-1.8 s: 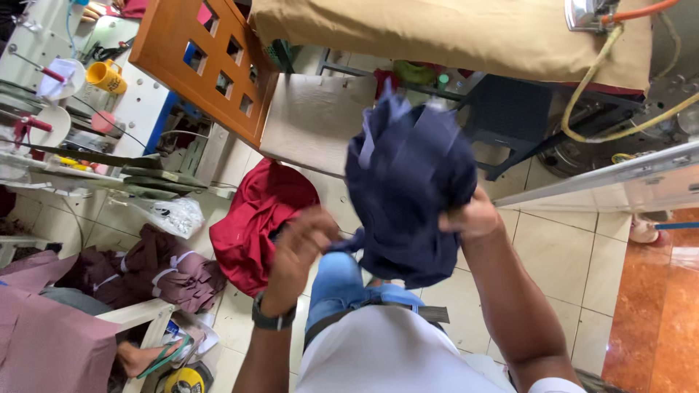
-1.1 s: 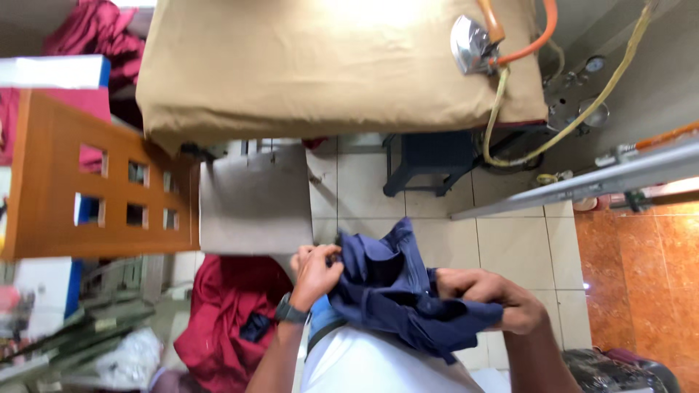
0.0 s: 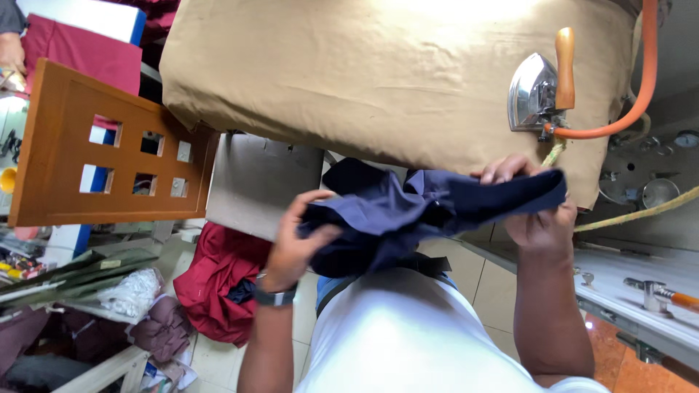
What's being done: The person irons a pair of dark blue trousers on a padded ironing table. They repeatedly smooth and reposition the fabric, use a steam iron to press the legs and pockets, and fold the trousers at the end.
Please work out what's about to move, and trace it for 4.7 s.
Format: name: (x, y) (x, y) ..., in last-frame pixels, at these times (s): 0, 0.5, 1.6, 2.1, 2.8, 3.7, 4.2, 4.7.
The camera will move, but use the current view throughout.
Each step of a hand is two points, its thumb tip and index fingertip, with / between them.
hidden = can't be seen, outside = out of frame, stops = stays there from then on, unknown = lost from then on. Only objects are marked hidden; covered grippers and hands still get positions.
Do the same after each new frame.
dark blue trousers: (415, 213) (399, 245) (327, 204) (325, 239) (338, 265) (339, 225) (350, 216) (348, 216)
left hand: (334, 231)/(332, 197) (390, 224)/(385, 200) (223, 244)/(207, 223) (226, 249)/(244, 226) (326, 221)/(334, 205) (284, 233)/(291, 229) (329, 226)/(322, 210) (320, 224)/(307, 213)
right hand: (550, 203)/(522, 196) (425, 213)/(414, 210) (450, 173)/(445, 151) (418, 210)/(393, 191) (386, 233)/(329, 233) (368, 202)/(362, 188) (368, 212)/(373, 189) (376, 205)/(373, 186)

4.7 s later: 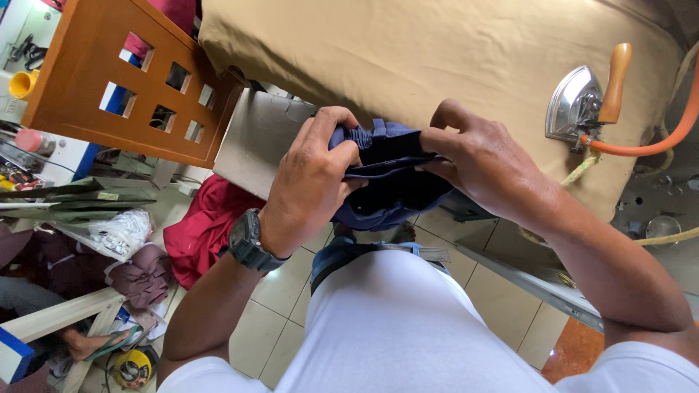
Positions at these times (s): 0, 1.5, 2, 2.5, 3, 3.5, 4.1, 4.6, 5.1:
dark blue trousers: (391, 177) (374, 168) (390, 177) (385, 192) (369, 185) (412, 186) (431, 181) (402, 186) (392, 175)
left hand: (360, 181)/(352, 165) (297, 164)/(314, 155) (332, 191)/(332, 162) (368, 219)/(365, 169) (394, 247)/(382, 197) (413, 224)/(418, 201) (425, 252)/(425, 217) (401, 248)/(373, 232) (345, 208)/(326, 185)
right hand: (420, 172)/(422, 151) (438, 164)/(420, 159) (447, 189)/(438, 181) (396, 225)/(401, 191) (384, 230)/(383, 205) (436, 222)/(432, 200) (448, 204)/(439, 186) (419, 230)/(421, 195) (448, 164)/(434, 143)

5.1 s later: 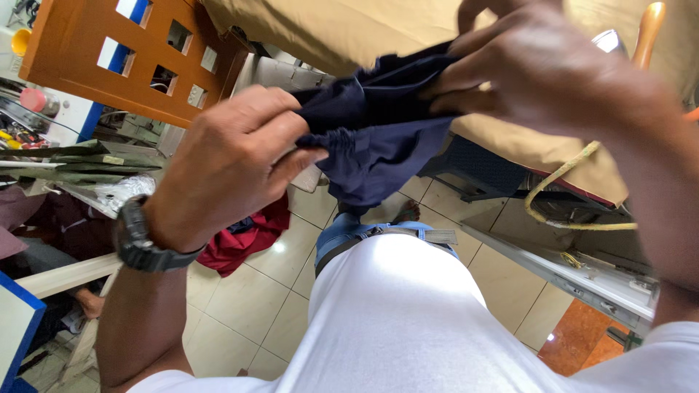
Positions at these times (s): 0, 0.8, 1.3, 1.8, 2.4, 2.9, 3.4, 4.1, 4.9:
dark blue trousers: (377, 126) (337, 98) (329, 106) (324, 98) (312, 44) (323, 44) (333, 44) (357, 44) (358, 45)
left hand: (327, 158)/(307, 132) (308, 140)/(284, 142) (300, 138)/(278, 141) (288, 136)/(265, 129) (296, 99)/(270, 96) (304, 85)/(286, 75) (307, 87)/(276, 52) (325, 84)/(342, 40) (300, 119)/(365, 66)
right hand: (437, 116)/(423, 95) (411, 64)/(394, 61) (394, 61)/(366, 62) (381, 44)/(361, 50) outside outside outside outside/(355, 13) (368, 30)/outside

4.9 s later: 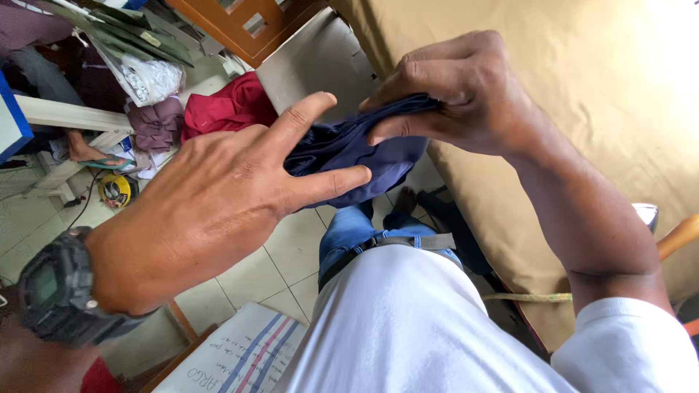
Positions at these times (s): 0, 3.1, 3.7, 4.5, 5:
dark blue trousers: (360, 151) (562, 96) (546, 94) (549, 84) (548, 87)
left hand: (268, 182)/(358, 170) outside outside outside outside
right hand: (378, 145)/(381, 110) outside (679, 205)/(689, 214) (687, 194)/(695, 190) (692, 214)/(697, 215)

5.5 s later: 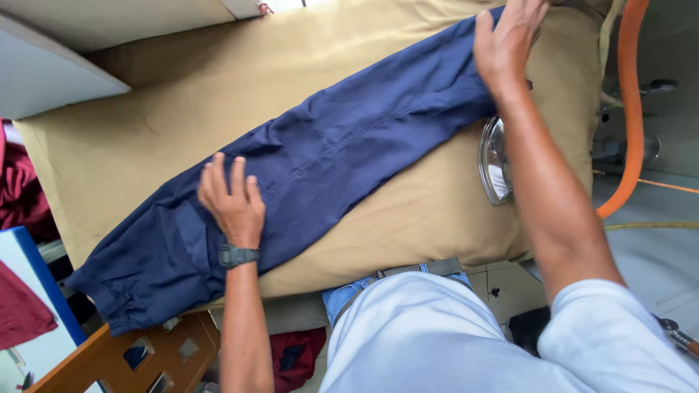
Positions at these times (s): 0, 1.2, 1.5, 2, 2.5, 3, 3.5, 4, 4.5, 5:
dark blue trousers: (311, 164) (313, 165) (307, 171) (269, 212) (259, 198) (263, 203) (260, 205) (248, 215) (237, 221) (233, 225)
left hand: (255, 178)/(243, 158) (325, 228)/(321, 227) (322, 239)/(320, 232) (207, 290)/(198, 282) (153, 215)/(150, 212) (158, 205)/(145, 200) (123, 244)/(125, 243) (106, 249)/(88, 253) (160, 332)/(166, 331) (158, 329)/(154, 330)
right hand: (471, 30)/outside (534, 74)/(546, 59) (537, 77)/(549, 57) (357, 230)/(351, 215) (275, 305)/(254, 290) (283, 303)/(257, 277) (285, 303)/(260, 276) stops

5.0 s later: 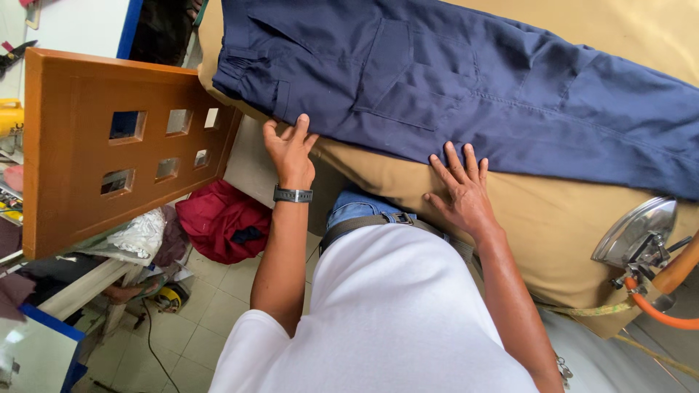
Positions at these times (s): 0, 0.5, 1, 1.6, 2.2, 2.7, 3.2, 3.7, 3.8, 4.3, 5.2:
dark blue trousers: (472, 93) (475, 91) (475, 92) (473, 100) (483, 114) (522, 102) (527, 106) (542, 105) (546, 103) (554, 95) (566, 81)
left hand: (304, 117)/(286, 113) (256, 101)/(258, 96) (245, 92)/(244, 92) (243, 89)/(238, 101) (252, 81)/(240, 81) (267, 62)/(245, 55) (293, 25)/(273, 15) outside outside outside (479, 11)/outside
right hand: (426, 197)/(432, 157) (428, 198)/(434, 157) (429, 198)/(435, 158) (432, 199)/(438, 159) (490, 190)/(508, 160) outside outside outside outside (667, 91)/outside outside

